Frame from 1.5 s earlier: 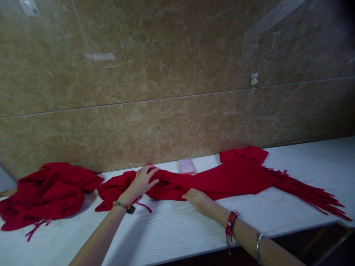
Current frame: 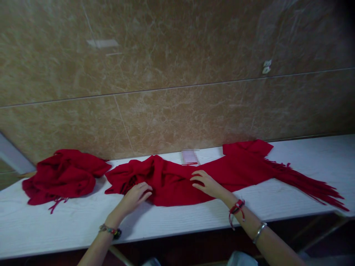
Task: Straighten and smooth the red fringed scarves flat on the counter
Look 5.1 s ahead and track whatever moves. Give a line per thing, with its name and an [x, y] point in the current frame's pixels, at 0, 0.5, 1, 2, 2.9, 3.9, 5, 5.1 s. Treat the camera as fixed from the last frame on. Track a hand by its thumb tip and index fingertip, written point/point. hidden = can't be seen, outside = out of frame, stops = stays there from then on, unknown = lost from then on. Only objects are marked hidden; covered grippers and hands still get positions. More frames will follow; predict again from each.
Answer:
red fringed scarf: [176, 185] [174, 186] [167, 180] [169, 184] [174, 186] [176, 189] [178, 190] [180, 188]
left hand: [151, 194]/[153, 193] [128, 188]/[131, 184] [85, 160]/[88, 156] [124, 197]/[130, 196] [156, 177]/[154, 167] [150, 172]/[159, 169] [165, 178]/[165, 178] [166, 178]/[165, 178]
right hand: [194, 185]/[190, 182] [195, 185]/[187, 177] [192, 189]/[186, 180] [191, 203]/[184, 191] [198, 178]/[196, 168] [207, 191]/[199, 187] [200, 166]/[198, 164] [200, 166]/[199, 164]

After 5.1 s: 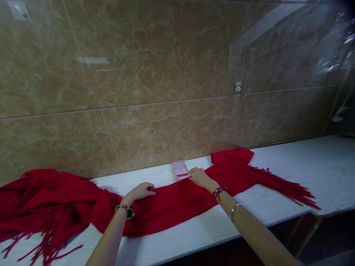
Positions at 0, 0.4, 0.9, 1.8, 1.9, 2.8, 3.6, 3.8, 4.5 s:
red fringed scarf: [171, 203] [172, 205] [172, 195] [172, 189] [171, 189] [162, 193] [159, 194] stops
left hand: [156, 194]/[155, 193] [154, 195]/[157, 191] [151, 185]/[152, 183] [160, 202]/[165, 192] [157, 202]/[163, 189] [119, 214]/[130, 208] [131, 212]/[140, 209] [132, 209]/[140, 206] [138, 207]/[144, 206]
right hand: [191, 177]/[189, 176] [194, 176]/[192, 173] [197, 169]/[195, 169] [182, 198]/[180, 196] [183, 202]/[180, 199] [182, 205]/[177, 202] [174, 204]/[169, 204] [174, 205]/[170, 205] [174, 200]/[174, 202]

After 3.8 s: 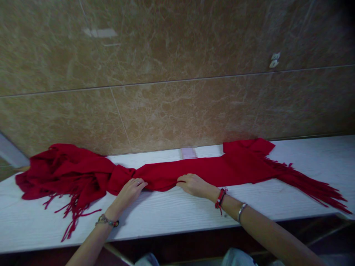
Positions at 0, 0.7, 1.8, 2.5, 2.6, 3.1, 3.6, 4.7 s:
red fringed scarf: [166, 175] [167, 174] [168, 177] [175, 176] [176, 176] [173, 177] [175, 176] [182, 176]
left hand: [141, 186]/[148, 185] [146, 185]/[152, 185] [148, 191]/[151, 193] [169, 176]/[172, 175] [169, 177]/[171, 176] [164, 174]/[161, 167] [174, 182]/[169, 170] [182, 171]/[177, 162]
right hand: [181, 188]/[177, 187] [181, 183]/[181, 185] [183, 189]/[183, 190] [184, 190]/[179, 190] [184, 190]/[179, 190] [184, 191]/[179, 191] [185, 187]/[181, 178] unknown

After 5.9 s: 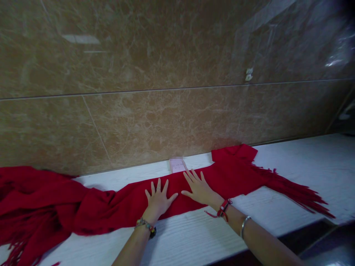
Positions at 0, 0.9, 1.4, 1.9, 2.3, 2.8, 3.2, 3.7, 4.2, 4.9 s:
red fringed scarf: [172, 194] [175, 192] [175, 191] [175, 190] [178, 190] [179, 191] [181, 189] [180, 188] stops
left hand: [177, 193]/[167, 181] [170, 190]/[163, 179] [170, 191]/[162, 178] unknown
right hand: [181, 192]/[183, 173] [194, 185]/[194, 173] [204, 179]/[204, 169] [228, 167]/[226, 159] [196, 197]/[191, 181] [213, 187]/[207, 182] [210, 187]/[208, 190] [208, 190]/[207, 191] [195, 203]/[192, 202] [198, 197]/[195, 194]

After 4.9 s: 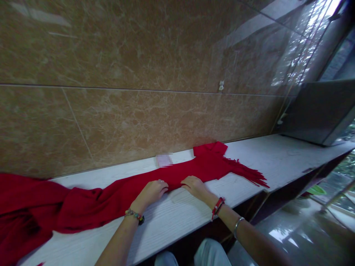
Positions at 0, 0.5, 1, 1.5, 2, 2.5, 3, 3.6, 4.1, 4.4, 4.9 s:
red fringed scarf: [166, 178] [165, 180] [166, 181] [163, 184] [153, 188] [150, 189] [159, 185] [165, 182] [183, 161] [201, 159] [201, 166]
left hand: [167, 189]/[168, 191] [168, 200]/[179, 189] [175, 198]/[174, 186] [158, 192]/[157, 182] [144, 191]/[142, 181] [142, 188]/[143, 178] [158, 172]/[158, 169] [165, 168]/[164, 167] [184, 142]/[186, 139] [203, 137]/[206, 135] [210, 148]/[209, 147]
right hand: [183, 186]/[181, 184] [191, 189]/[184, 187] [191, 188]/[183, 185] [177, 196]/[171, 190] [160, 208]/[153, 195] [165, 202]/[159, 199] [172, 200]/[167, 198] [178, 194]/[176, 195] [208, 164]/[199, 158] [234, 154]/[224, 149] [234, 166]/[226, 163]

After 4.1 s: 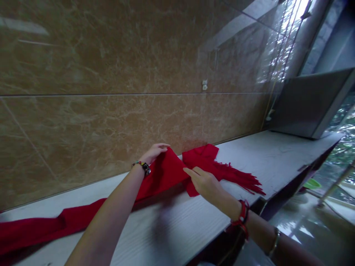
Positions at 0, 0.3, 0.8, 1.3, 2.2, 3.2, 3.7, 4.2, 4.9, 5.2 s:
red fringed scarf: [165, 174] [188, 169] [191, 176] [178, 184] [156, 192] [133, 206] [132, 207] [131, 208] stops
left hand: [167, 151]/[170, 147] [190, 143]/[192, 140] [200, 153]/[198, 152] [189, 172]/[190, 165] [161, 201]/[165, 199] [90, 227]/[96, 213] [95, 232]/[101, 217] [96, 227]/[100, 223] [74, 245]/[79, 227] [80, 240]/[88, 237]
right hand: [193, 177]/[183, 170] [223, 161]/[212, 155] [225, 173]/[217, 170] [217, 178]/[207, 174] [198, 195]/[195, 187] [149, 219]/[141, 209] [152, 210]/[152, 214] [159, 194]/[156, 194] [156, 217]/[151, 216] [159, 213]/[150, 214]

